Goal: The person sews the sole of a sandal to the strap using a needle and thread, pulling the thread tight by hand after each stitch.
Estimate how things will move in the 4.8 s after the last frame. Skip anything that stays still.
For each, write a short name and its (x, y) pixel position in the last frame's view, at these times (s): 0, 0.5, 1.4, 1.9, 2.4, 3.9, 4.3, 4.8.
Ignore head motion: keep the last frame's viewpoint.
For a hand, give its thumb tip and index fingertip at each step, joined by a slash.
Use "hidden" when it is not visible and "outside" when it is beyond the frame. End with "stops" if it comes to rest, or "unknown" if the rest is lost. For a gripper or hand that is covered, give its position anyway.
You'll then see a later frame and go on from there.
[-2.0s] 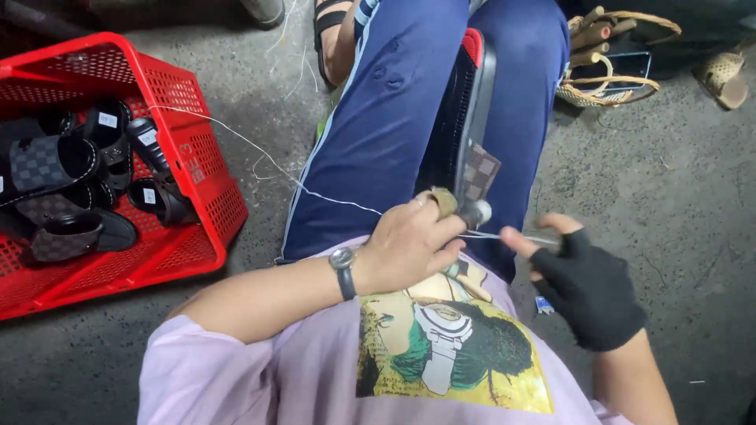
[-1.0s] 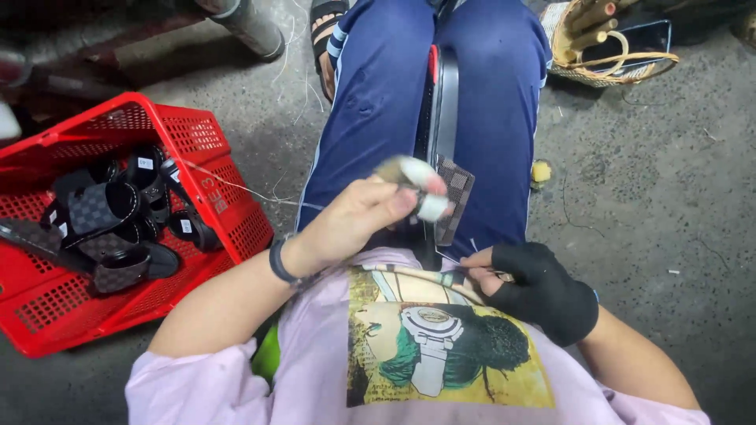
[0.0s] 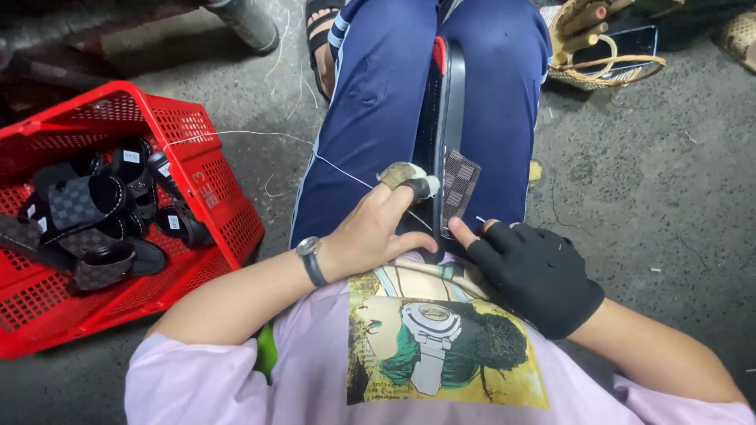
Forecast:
white thread: (348, 174) (338, 172) (324, 165) (295, 208) (300, 207) (325, 215) (340, 190) (342, 189)
left hand: (435, 249)/(415, 204) (440, 248)/(424, 198) (446, 251)/(436, 199) (428, 267)/(410, 220) (430, 261)/(417, 202) (449, 261)/(446, 256) (457, 277)/(448, 268) (448, 265)/(436, 267)
right hand: (472, 275)/(454, 226) (452, 267)/(446, 215) (467, 247)/(452, 215) (464, 253)/(452, 219) (452, 251)/(436, 219) (490, 288)/(471, 258) (475, 273)/(471, 259) (463, 241)/(452, 227)

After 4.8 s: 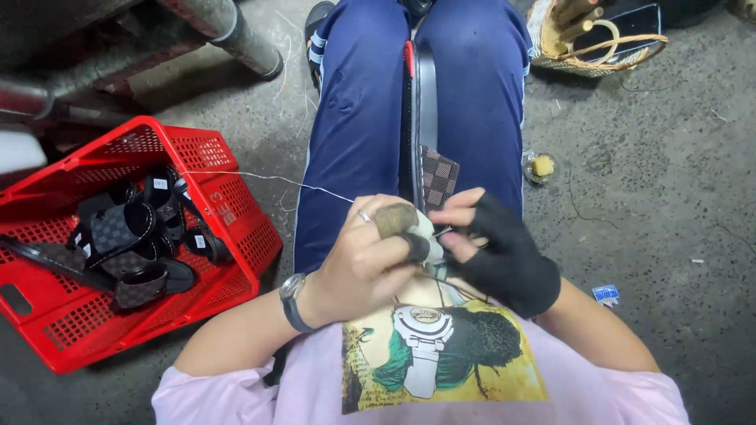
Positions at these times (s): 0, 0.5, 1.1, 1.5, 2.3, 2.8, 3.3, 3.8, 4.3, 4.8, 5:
white thread: (319, 189) (317, 189) (315, 189) (311, 191) (391, 208) (286, 216) (373, 182) (403, 161) (379, 155) (299, 200) (281, 206)
wooden-handled sewing awl: (489, 250) (478, 240) (486, 243) (491, 237) (500, 226) (487, 223) (633, 174) hidden hidden hidden hidden
red thread snips: hidden hidden hidden hidden hidden (528, 150) (528, 150) (514, 155) (519, 160) (454, 246) (444, 239)
left hand: (425, 255)/(414, 257) (435, 238)/(425, 223) (440, 236)/(432, 223) (430, 228)/(422, 219) (351, 188)/(367, 193) (407, 239)/(381, 233) (355, 175)/(313, 128) (465, 223)/(450, 223) (457, 212)/(453, 201) (434, 224)/(431, 214) (428, 230)/(421, 221)
right hand: (442, 231)/(431, 218) (443, 236)/(441, 230) (448, 237)/(452, 231) (451, 264)/(442, 258) (461, 224)/(455, 213) (446, 219)/(438, 210) (629, 146)/(649, 138) (503, 162)/(506, 163) (517, 170)/(519, 163) (456, 256)/(464, 220) (442, 249)/(448, 220)

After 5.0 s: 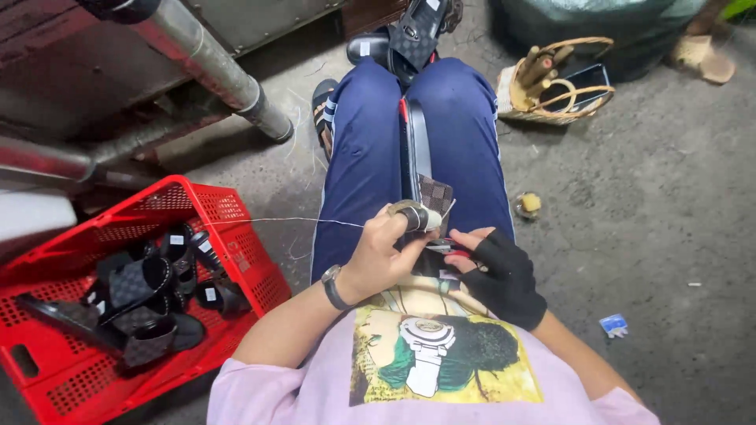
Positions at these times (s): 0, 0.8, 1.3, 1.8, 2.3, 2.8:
white thread: (317, 220) (385, 224) (287, 239) (312, 242) (317, 240) (312, 245)
wooden-handled sewing awl: hidden (526, 245) (496, 256) (502, 256) (508, 258) hidden
red thread snips: (451, 248) (496, 227) (466, 241) (473, 240) (478, 241) hidden
left hand: (438, 233)/(432, 224) (376, 201)/(348, 191) (398, 244)/(402, 245) (420, 252)/(389, 256) (425, 249)/(400, 257) (445, 246)/(423, 238)
right hand: (451, 257)/(454, 230) (489, 232)/(493, 214) (459, 248)/(460, 226) (465, 248)/(467, 226) (469, 250)/(472, 226) (453, 248)/(453, 232)

